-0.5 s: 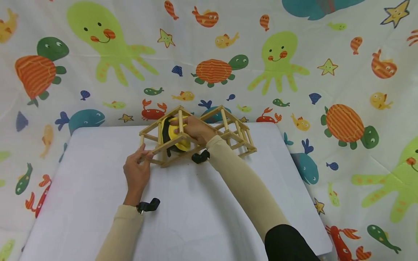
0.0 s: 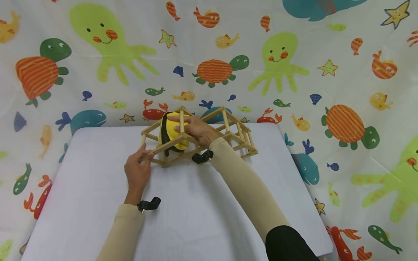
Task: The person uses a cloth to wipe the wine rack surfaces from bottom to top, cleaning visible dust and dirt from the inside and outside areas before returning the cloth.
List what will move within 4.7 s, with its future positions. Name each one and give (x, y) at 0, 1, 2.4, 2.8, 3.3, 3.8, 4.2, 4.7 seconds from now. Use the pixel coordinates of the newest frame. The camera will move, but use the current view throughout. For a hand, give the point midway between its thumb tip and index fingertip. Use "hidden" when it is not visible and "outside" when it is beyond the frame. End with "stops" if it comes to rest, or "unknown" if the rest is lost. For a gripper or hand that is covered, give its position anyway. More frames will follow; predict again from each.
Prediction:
yellow and black cloth: (174, 132) (176, 146) (140, 122) (139, 132) (138, 116) (136, 138) (145, 120) (203, 112)
left hand: (149, 151) (140, 151) (139, 152) (141, 154) (141, 154) (143, 157) stops
right hand: (167, 125) (168, 133) (136, 117) (139, 125) (138, 112) (139, 139) (141, 115) (196, 106)

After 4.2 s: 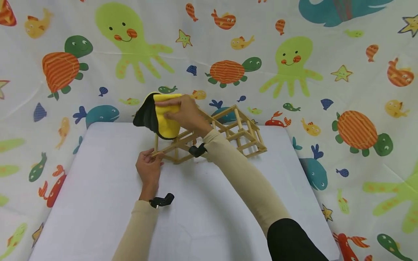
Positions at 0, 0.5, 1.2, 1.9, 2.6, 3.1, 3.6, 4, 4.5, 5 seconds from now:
yellow and black cloth: (160, 115) (215, 110) (202, 132) (198, 133) (198, 134) (199, 134) (197, 133) (196, 133) (203, 133) (220, 119)
right hand: (156, 110) (209, 104) (193, 130) (188, 133) (191, 131) (192, 132) unknown

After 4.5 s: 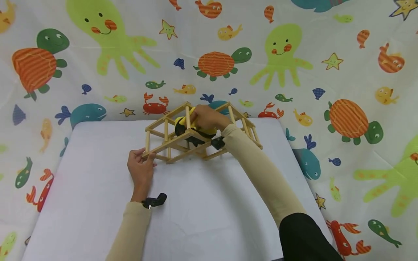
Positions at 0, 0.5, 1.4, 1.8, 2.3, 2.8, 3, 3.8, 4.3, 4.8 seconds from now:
yellow and black cloth: (192, 129) (209, 114) (257, 102) (262, 117) (253, 129) (247, 126) (247, 127) (248, 120) (246, 115) (257, 114)
wooden lattice wine rack: (203, 133) (202, 133) (203, 134) (203, 135) (203, 135) (207, 133) (206, 134) (204, 139) (203, 146) (205, 151)
left hand: (144, 150) (145, 150) (145, 149) (146, 150) (149, 142) (184, 108) (186, 105) (184, 111) (185, 127) (189, 123)
right hand: (187, 125) (204, 106) (263, 94) (266, 110) (246, 128) (235, 128) (234, 129) (236, 125) (236, 117) (249, 111)

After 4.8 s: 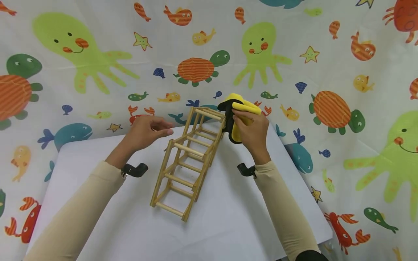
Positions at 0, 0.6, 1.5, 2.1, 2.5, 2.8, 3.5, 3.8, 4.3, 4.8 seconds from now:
yellow and black cloth: (237, 116) (221, 140) (230, 151) (234, 144) (241, 138) (236, 137) (243, 130) (242, 130) (242, 145) (229, 141)
wooden lattice wine rack: (188, 158) (188, 158) (202, 164) (201, 163) (198, 163) (197, 159) (189, 144) (189, 143) (191, 142) (194, 143)
left hand: (170, 131) (188, 108) (178, 117) (163, 129) (156, 137) (155, 144) (171, 142) (174, 140) (174, 139) (176, 137)
right hand: (228, 114) (203, 152) (215, 152) (224, 148) (227, 146) (222, 145) (237, 129) (237, 129) (242, 137) (226, 135)

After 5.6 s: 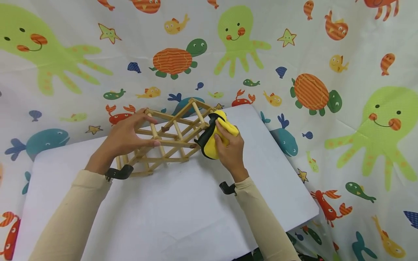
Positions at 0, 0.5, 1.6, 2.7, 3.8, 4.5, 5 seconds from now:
yellow and black cloth: (216, 134) (239, 141) (191, 143) (177, 148) (206, 155) (204, 152) (212, 156)
right hand: (214, 128) (236, 130) (183, 138) (173, 151) (202, 153) (204, 152) (211, 151)

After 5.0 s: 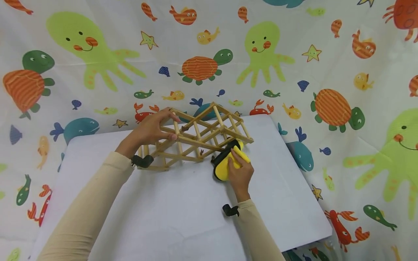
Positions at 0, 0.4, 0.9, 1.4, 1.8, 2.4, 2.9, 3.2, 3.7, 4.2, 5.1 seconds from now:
yellow and black cloth: (229, 159) (231, 161) (235, 160) (235, 161) (234, 161) (232, 162) (231, 162) (230, 162) (192, 160) (178, 166) (167, 166)
right hand: (229, 154) (233, 156) (237, 155) (237, 155) (235, 154) (232, 156) (231, 156) (229, 155) (187, 154) (166, 161) (161, 167)

